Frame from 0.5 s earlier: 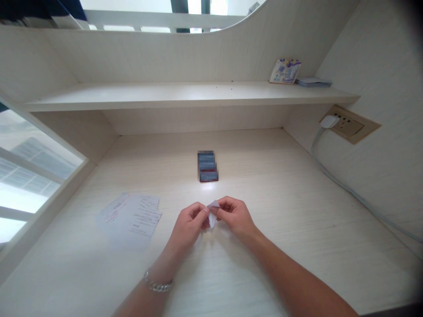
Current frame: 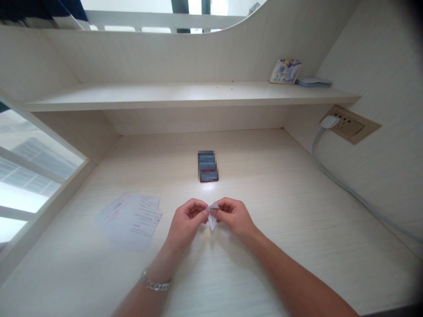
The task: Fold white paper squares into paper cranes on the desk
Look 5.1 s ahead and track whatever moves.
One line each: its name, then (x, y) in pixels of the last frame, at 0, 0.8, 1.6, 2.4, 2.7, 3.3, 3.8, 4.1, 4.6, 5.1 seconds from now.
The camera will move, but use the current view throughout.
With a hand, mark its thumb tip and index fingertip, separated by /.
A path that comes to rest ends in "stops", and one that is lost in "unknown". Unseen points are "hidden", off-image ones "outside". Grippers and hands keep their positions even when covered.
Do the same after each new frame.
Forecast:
folded white origami paper: (212, 217) (216, 209) (215, 208) (210, 217) (210, 215) (213, 204) (212, 208) (211, 208) (212, 211) (213, 217)
left hand: (209, 212)/(208, 208) (216, 213)/(216, 220) (219, 219)/(216, 227) (204, 212)/(209, 209) (209, 211)/(207, 205) (214, 212)/(213, 211) (210, 211)/(212, 210) (211, 211)/(211, 208) (210, 211)/(211, 211) (210, 212)/(210, 215)
right hand: (211, 212)/(211, 211) (217, 203)/(216, 203) (215, 205)/(216, 205) (217, 208)/(211, 207) (214, 211)/(216, 209) (218, 203)/(222, 199) (215, 207)/(214, 207) (214, 207)/(214, 207) (214, 209)/(211, 210) (214, 211)/(212, 214)

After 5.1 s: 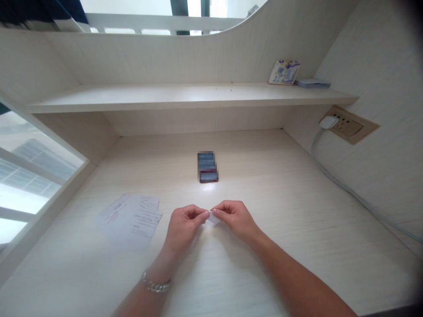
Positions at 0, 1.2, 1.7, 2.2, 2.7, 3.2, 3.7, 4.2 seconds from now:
folded white origami paper: (213, 217) (213, 209) (213, 211) (210, 216) (208, 207) (207, 205) (209, 203) (211, 199)
left hand: (209, 213)/(209, 215) (207, 210)/(207, 215) (208, 210)/(208, 214) (205, 209)/(206, 212) (209, 209)/(208, 211) (207, 210)/(208, 206) (210, 212)/(208, 202) (208, 209)/(207, 208)
right hand: (213, 211)/(211, 215) (211, 216)/(213, 210) (210, 218)/(210, 212) (213, 209)/(213, 215) (216, 204)/(213, 201) (215, 207)/(216, 206) (214, 207)/(214, 210) (215, 205)/(216, 203)

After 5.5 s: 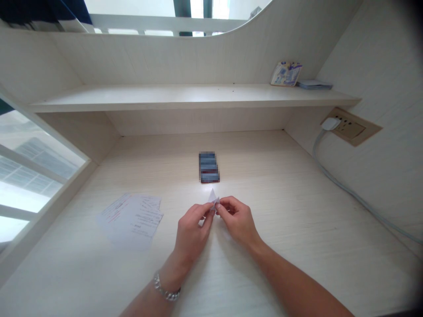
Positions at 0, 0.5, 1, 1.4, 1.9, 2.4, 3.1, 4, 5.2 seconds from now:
folded white origami paper: (213, 200) (214, 202) (215, 207) (214, 206) (213, 204) (215, 207) (215, 213) (211, 215) (210, 210)
left hand: (213, 214)/(217, 206) (212, 215)/(217, 209) (212, 216)/(218, 207) (213, 216)/(221, 204) (215, 219)/(222, 204) (215, 213)/(214, 207) (214, 214)/(216, 213) (211, 211)/(210, 211) (208, 212)/(211, 209)
right hand: (219, 206)/(216, 206) (220, 204)/(218, 209) (221, 204)/(220, 206) (221, 202)/(219, 206) (221, 201)/(220, 205) (221, 204)/(219, 206) (218, 207)/(215, 210) (212, 214)/(209, 207) (214, 209)/(211, 208)

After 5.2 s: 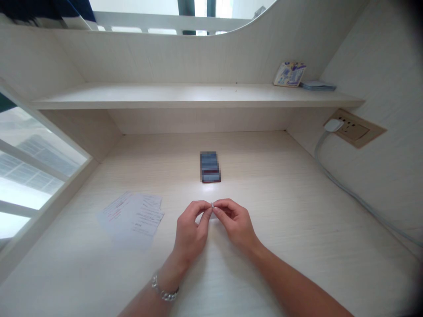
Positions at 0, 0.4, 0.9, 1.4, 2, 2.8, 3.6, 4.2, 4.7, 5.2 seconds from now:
folded white origami paper: (212, 210) (213, 209) (214, 210) (214, 210) (214, 211) (215, 213) (215, 216) (218, 216) (218, 218) (211, 214)
left hand: (210, 212)/(212, 209) (211, 213)/(213, 209) (211, 212)/(214, 209) (212, 212)/(215, 209) (212, 212)/(215, 207) (213, 212)/(212, 203) (211, 214)/(212, 203) (216, 215)/(216, 206) (218, 216)/(217, 206) (212, 210)/(206, 200)

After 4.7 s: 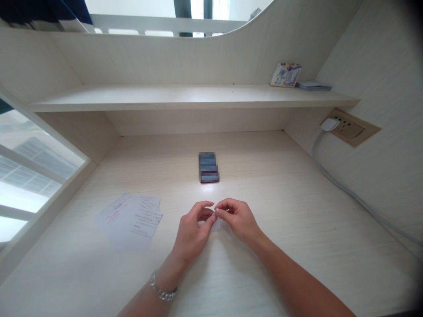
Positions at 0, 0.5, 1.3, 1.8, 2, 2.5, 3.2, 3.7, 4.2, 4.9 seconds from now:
folded white origami paper: (216, 217) (209, 214) (207, 217) (203, 209) (202, 208) (207, 211) (210, 215) (206, 214) (208, 215) (209, 220)
left hand: (216, 216)/(215, 205) (210, 210)/(204, 200) (207, 206)/(206, 205) (197, 200)/(197, 201) (195, 200)/(196, 200) (202, 204)/(202, 204) (207, 208)/(206, 212) (201, 204)/(202, 212) (209, 210)/(206, 219) (208, 209)/(206, 217)
right hand: (216, 211)/(215, 211) (212, 215)/(212, 216) (210, 213)/(209, 221) (208, 217)/(208, 221) (211, 212)/(208, 218) (210, 214)/(209, 216) (209, 217)/(212, 223) (207, 217)/(210, 228) (209, 214)/(210, 220) (208, 219)/(208, 226)

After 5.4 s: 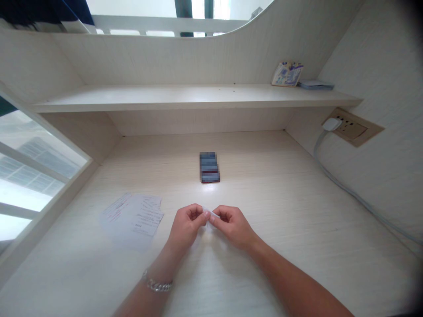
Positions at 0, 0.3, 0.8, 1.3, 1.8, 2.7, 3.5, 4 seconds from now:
folded white origami paper: (210, 218) (212, 218) (212, 225) (211, 224) (212, 213) (210, 205) stops
left hand: (210, 213)/(209, 221) (211, 212)/(210, 219) (209, 212)/(208, 218) (210, 210)/(209, 216) (211, 212)/(212, 214) (212, 212)/(209, 198) (211, 213)/(210, 209) (210, 214)/(213, 211)
right hand: (210, 218)/(211, 226) (212, 217)/(212, 225) (210, 221)/(210, 227) (212, 216)/(212, 228) (215, 210)/(214, 223) (217, 208)/(214, 202) (214, 214)/(216, 209) (218, 210)/(214, 212)

